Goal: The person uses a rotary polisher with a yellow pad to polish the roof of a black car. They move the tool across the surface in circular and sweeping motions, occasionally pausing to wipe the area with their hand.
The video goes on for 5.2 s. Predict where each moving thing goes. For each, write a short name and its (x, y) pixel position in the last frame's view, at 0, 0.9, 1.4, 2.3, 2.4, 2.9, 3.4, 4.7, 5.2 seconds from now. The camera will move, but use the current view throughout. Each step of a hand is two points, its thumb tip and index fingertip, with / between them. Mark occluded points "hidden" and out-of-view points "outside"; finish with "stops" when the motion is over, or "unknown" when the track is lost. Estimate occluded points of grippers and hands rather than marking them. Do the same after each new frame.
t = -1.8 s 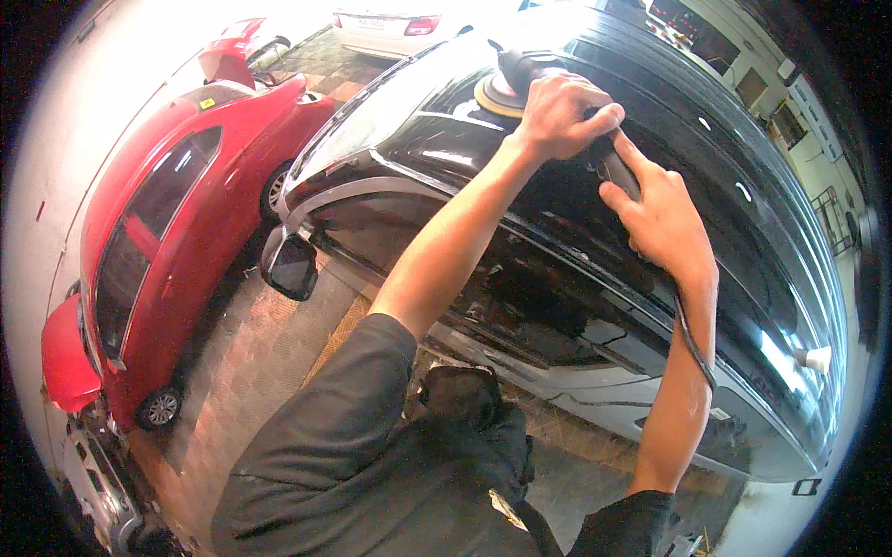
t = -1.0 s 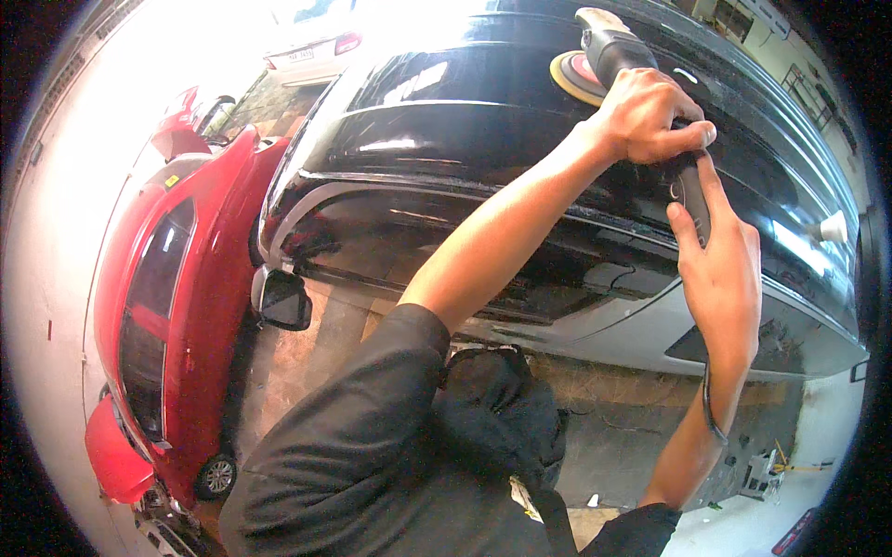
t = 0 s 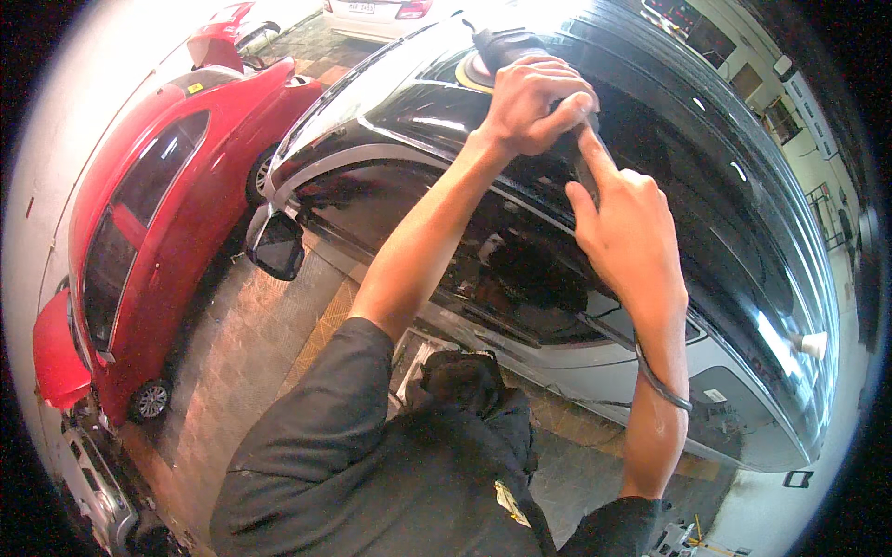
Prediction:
black rotary polisher with yellow pad: (541, 84) (615, 109) (706, 188) (574, 125) (562, 123) (641, 152) (589, 118) (650, 149) (700, 166)
left hand: (588, 103)/(588, 106) (666, 150)/(654, 145) (736, 244)/(725, 232) (575, 150)/(570, 144) (566, 144)/(558, 137) (646, 129)/(626, 143) (574, 121)/(572, 107) (647, 161)/(650, 127) (691, 174)/(696, 140)
right hand: (580, 189)/(586, 130) (641, 222)/(654, 174) (691, 298)/(719, 257) (505, 221)/(560, 164) (498, 216)/(555, 157) (587, 222)/(625, 174) (536, 174)/(546, 130) (616, 208)/(617, 166) (687, 197)/(683, 164)

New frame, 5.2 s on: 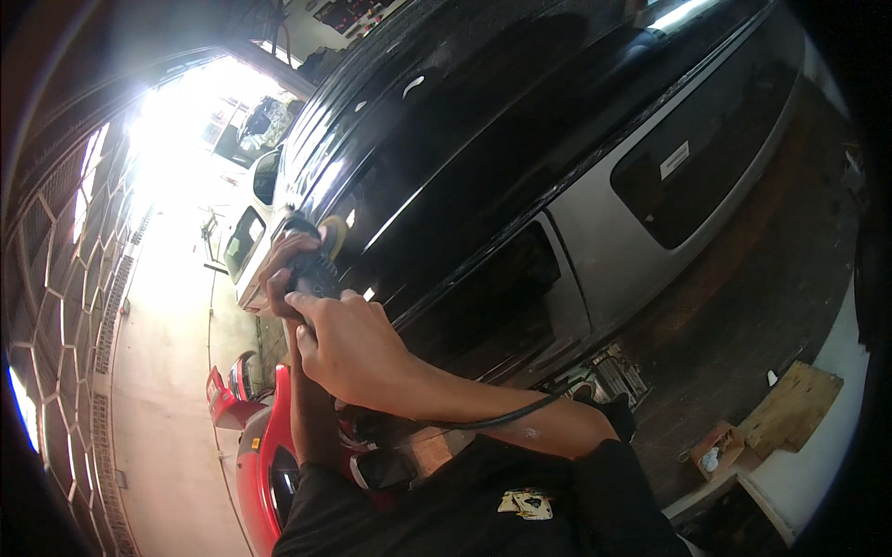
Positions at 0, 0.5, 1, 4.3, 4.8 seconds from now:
black rotary polisher with yellow pad: (309, 265) (330, 247) (316, 316) (297, 334) (284, 357)
left hand: (315, 277)/(308, 236) (307, 265)/(296, 245) (290, 314)/(320, 302) (262, 295)/(301, 290) (256, 326)/(289, 312)
right hand: (301, 331)/(300, 297) (363, 333)/(349, 297) (468, 415)/(463, 414) unknown

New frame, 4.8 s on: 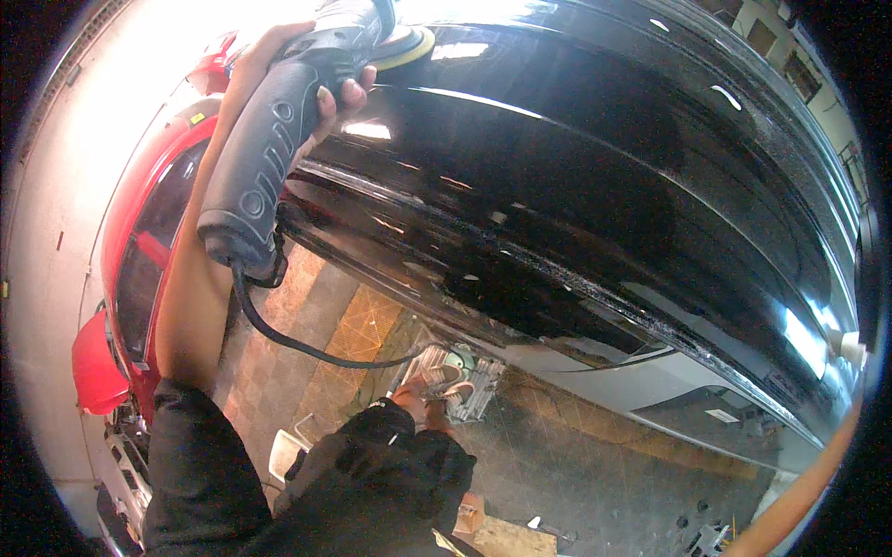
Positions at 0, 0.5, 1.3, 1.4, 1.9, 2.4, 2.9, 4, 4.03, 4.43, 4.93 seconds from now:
black rotary polisher with yellow pad: (295, 95) (259, 111) (335, 105) (352, 114) (555, 127) (594, 117) (367, 40) (431, 71) (419, 67) (328, 72) (445, 72)
left hand: (312, 24)/(366, 53) (265, 55)/(318, 70) (317, 54)/(381, 82) (337, 56)/(398, 78) (624, 146)/(490, 118) (625, 128)/(535, 91) (352, 17)/(401, 35) (445, 55)/(457, 36) (422, 49)/(441, 37) (322, 53)/(352, 57) (444, 27)/(482, 43)
right hand: (856, 265)/(856, 239) (507, 21)/(518, 15) (589, 81)/(619, 94) (602, 92)/(618, 109) (690, 413)/(668, 297) (594, 329)/(687, 248) (328, 108)/(419, 17) (360, 211)/(450, 106) (341, 197)/(422, 98) (286, 164)/(323, 106) (362, 187)/(417, 109)

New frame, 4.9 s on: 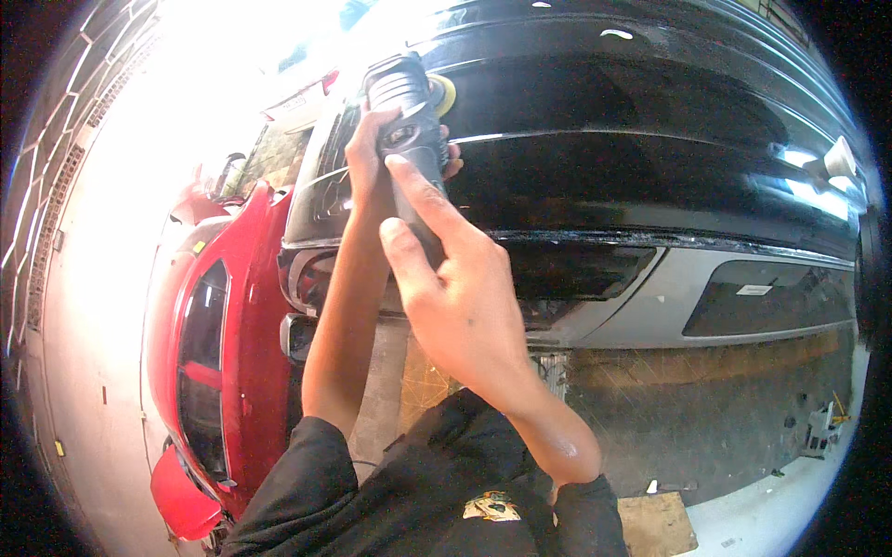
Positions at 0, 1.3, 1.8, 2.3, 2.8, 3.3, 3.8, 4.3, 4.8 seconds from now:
black rotary polisher with yellow pad: (410, 142) (366, 200) (363, 182) (533, 118) (687, 139) (588, 149) (606, 144) (566, 140) (570, 134)
left hand: (393, 109)/(421, 105) (350, 166)/(362, 142) (347, 151)/(359, 135) (555, 104)/(500, 76) (707, 141)/(641, 82) (621, 174)/(536, 117) (642, 168)/(551, 113) (603, 160)/(517, 116) (603, 168)/(510, 130)
right hand: (397, 228)/(406, 174) (375, 306)/(348, 257) (374, 270)/(353, 225) (545, 264)/(558, 196) (676, 295)/(708, 230) (632, 344)/(639, 292) (655, 352)/(669, 291) (628, 344)/(635, 295) (663, 318)/(669, 285)

